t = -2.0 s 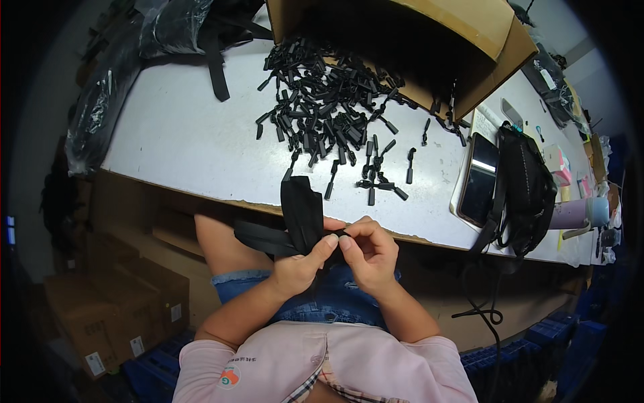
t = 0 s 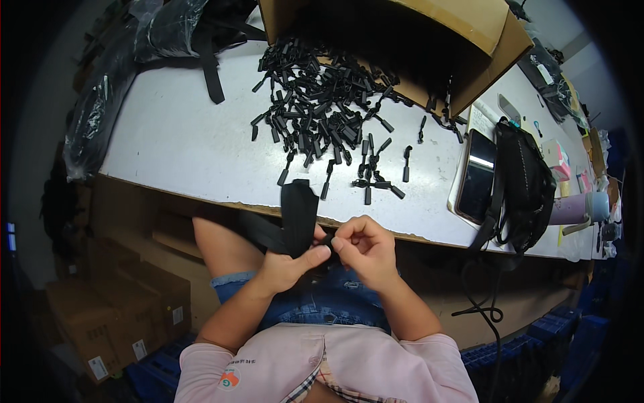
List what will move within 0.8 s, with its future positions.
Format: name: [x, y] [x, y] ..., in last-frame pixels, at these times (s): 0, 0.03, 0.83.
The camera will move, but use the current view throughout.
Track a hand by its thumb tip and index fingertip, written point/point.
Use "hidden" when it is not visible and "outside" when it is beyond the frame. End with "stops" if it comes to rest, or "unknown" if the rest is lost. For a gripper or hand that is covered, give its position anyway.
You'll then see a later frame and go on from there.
small black zipper slider: [328, 241] [327, 238] [312, 220]
left hand: [328, 250]/[325, 236] [324, 248]/[323, 235] [307, 224]/[311, 219]
right hand: [335, 243]/[337, 240] [336, 241]/[336, 239] [357, 186]/[363, 179]

